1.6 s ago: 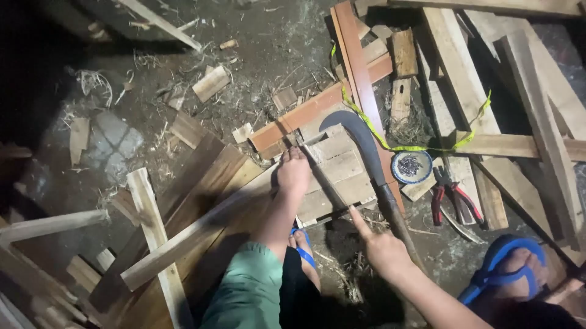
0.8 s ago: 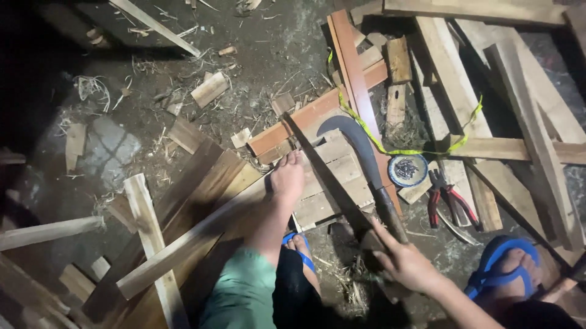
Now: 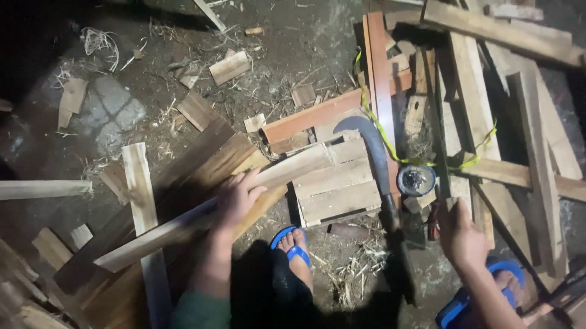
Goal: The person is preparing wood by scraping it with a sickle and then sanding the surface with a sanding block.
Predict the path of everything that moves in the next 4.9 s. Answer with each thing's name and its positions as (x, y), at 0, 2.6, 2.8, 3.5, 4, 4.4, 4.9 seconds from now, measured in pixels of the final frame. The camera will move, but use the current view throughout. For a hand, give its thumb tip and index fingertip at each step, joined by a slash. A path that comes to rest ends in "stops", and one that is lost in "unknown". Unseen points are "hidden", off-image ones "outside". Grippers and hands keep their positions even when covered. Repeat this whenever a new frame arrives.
hand saw: (442, 155) (421, 169) stops
thin wooden slat: (215, 209) hidden (462, 113) outside hidden hidden hidden
thick pale wooden plank: (150, 245) (187, 239) (187, 242) outside (445, 178) hidden hidden
left hand: (264, 189)/(260, 169) (175, 206)/(150, 211) (175, 223)/(153, 225) (75, 317)/outside (432, 298)/(345, 198) (437, 273)/(422, 211) (437, 258)/(375, 136)

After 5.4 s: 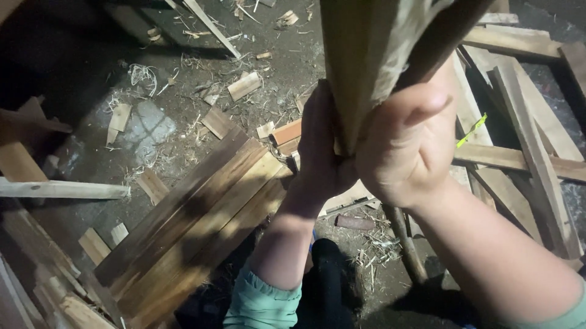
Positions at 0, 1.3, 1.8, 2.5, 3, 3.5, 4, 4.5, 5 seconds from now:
thin wooden slat: (435, 50) (377, 70) (403, 82) (409, 107) (364, 115) (253, 38) (278, 200) (264, 228) (224, 227)
thick pale wooden plank: (366, 64) (363, 72) (376, 75) (387, 96) (336, 111) (229, 44) (278, 182) (267, 212) (228, 216)
left hand: (370, 144)/(338, 85) (359, 135)/(349, 98) (371, 137)/(359, 107) (377, 146)/(373, 107) (350, 157)/(340, 120) (291, 162)/(274, 121) (267, 225)/(256, 187) (262, 249)/(248, 225) (248, 223)/(246, 199)
right hand: (392, 69)/outside (370, 132)/(354, 40) (385, 149)/(364, 59) (394, 154)/(361, 66) (347, 167)/(329, 80) (267, 136)/(251, 23) (296, 202)/(292, 164) (337, 190)/(331, 155) (395, 210)/(402, 209)

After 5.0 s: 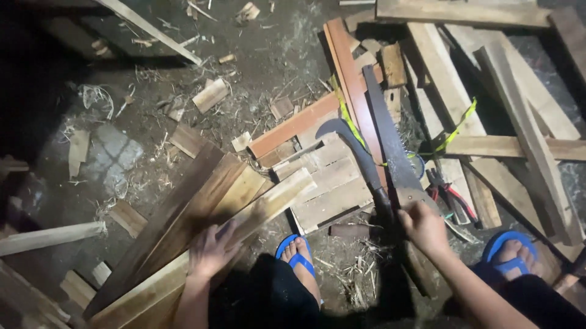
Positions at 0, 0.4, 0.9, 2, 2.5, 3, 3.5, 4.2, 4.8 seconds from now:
hand saw: (395, 153) (395, 153) (395, 153) (398, 144) (397, 142) (394, 139) (413, 136) (342, 173) (331, 192)
thin wooden slat: (215, 251) (221, 247) (223, 239) (231, 224) (225, 224) (225, 225) (225, 222) (223, 226) (219, 232)
thick pale wooden plank: (215, 242) (221, 237) (225, 229) (169, 225) stops
left hand: (240, 243)/(233, 220) (248, 239)/(242, 218) (241, 246)/(236, 219) (211, 190)/(208, 181) (284, 202)/(271, 173) (281, 205)/(273, 185) (295, 191)/(294, 170) (301, 182)/(298, 165) (297, 182)/(290, 170)
right hand: (402, 215)/(409, 213) (391, 224)/(401, 220) (312, 193)/(320, 164) (406, 215)/(425, 204) (404, 210)/(424, 192) (405, 206)/(429, 183) (437, 204)/(444, 201) (390, 253)/(394, 229) (386, 274)/(377, 238)

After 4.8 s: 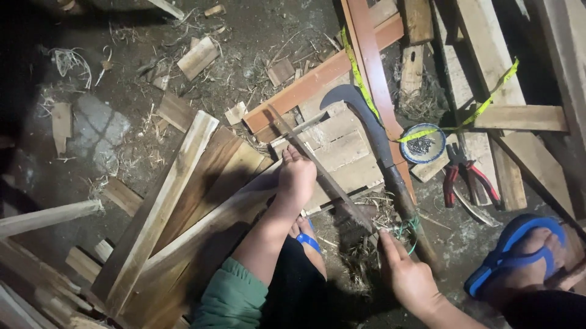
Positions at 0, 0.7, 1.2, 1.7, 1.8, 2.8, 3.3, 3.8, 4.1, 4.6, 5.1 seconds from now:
hand saw: (336, 187) (342, 192) (338, 184) (333, 181) (348, 202) (341, 197) (335, 183) (330, 181) (330, 179) (332, 177) (351, 206)
thin wooden slat: (220, 219) (222, 224) (224, 229) (219, 230) (218, 235) (209, 230) (211, 232) (214, 237) (208, 230) (206, 230) (206, 247)
right hand: (396, 267)/(388, 229) (393, 270)/(371, 232) (386, 260)/(364, 222) (383, 252)/(360, 214) (399, 270)/(373, 232) (382, 267)/(364, 228) (373, 244)/(352, 208) (370, 236)/(346, 205) (377, 242)/(354, 208) (377, 244)/(353, 210) (406, 266)/(378, 230)

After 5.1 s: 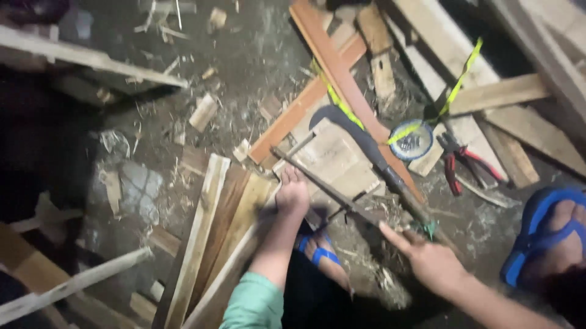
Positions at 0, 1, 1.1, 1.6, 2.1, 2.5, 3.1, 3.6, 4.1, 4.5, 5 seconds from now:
hand saw: (345, 201) (321, 180) (315, 174) (332, 189) (337, 189) (340, 191) (324, 182) (343, 197) (331, 186) (331, 183) (330, 181)
thin wooden slat: (236, 260) (234, 254) (234, 252) (233, 252) (232, 245) (231, 244) (232, 254) (236, 255) (237, 251) stops
right hand: (416, 252)/(381, 221) (382, 223)/(352, 197) (374, 217)/(345, 193) (393, 236)/(359, 205) (401, 246)/(370, 213) (403, 249)/(372, 215) (378, 231)/(351, 200) (404, 243)/(372, 216) (390, 235)/(358, 203) stops

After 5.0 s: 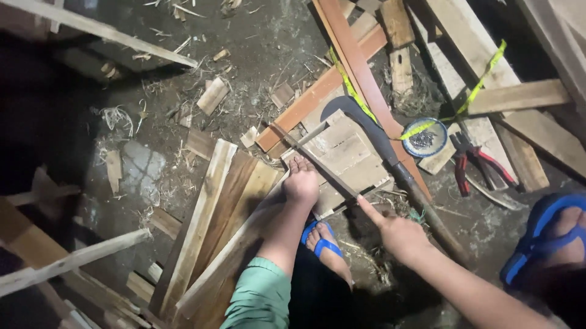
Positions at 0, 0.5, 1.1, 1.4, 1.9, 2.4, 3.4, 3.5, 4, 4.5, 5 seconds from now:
hand saw: (334, 178) (344, 191) (331, 175) (341, 183) (334, 176) (335, 168) (456, 87) (430, 87) stops
thin wooden slat: (235, 239) (235, 242) (237, 238) (233, 232) (237, 236) (239, 237) (233, 216) (233, 218) (243, 211) (240, 221) (242, 212)
left hand: (307, 174)/(305, 161) (307, 172)/(303, 161) (307, 171)/(306, 161) (308, 171)/(307, 159) (309, 172)/(308, 160) (310, 173)/(308, 157) (245, 203)/(240, 193) (244, 206)/(238, 197) (260, 194)/(257, 184) (270, 193)/(268, 197) (297, 170)/(289, 161)
right hand: (394, 232)/(364, 202) (400, 244)/(373, 209) (385, 221)/(356, 194) (401, 236)/(372, 207) (390, 220)/(360, 192) (390, 223)/(371, 189) (482, 142)/(496, 110) (455, 155)/(464, 127) (414, 187)/(423, 172) (409, 190)/(420, 172) (400, 202)/(407, 185)

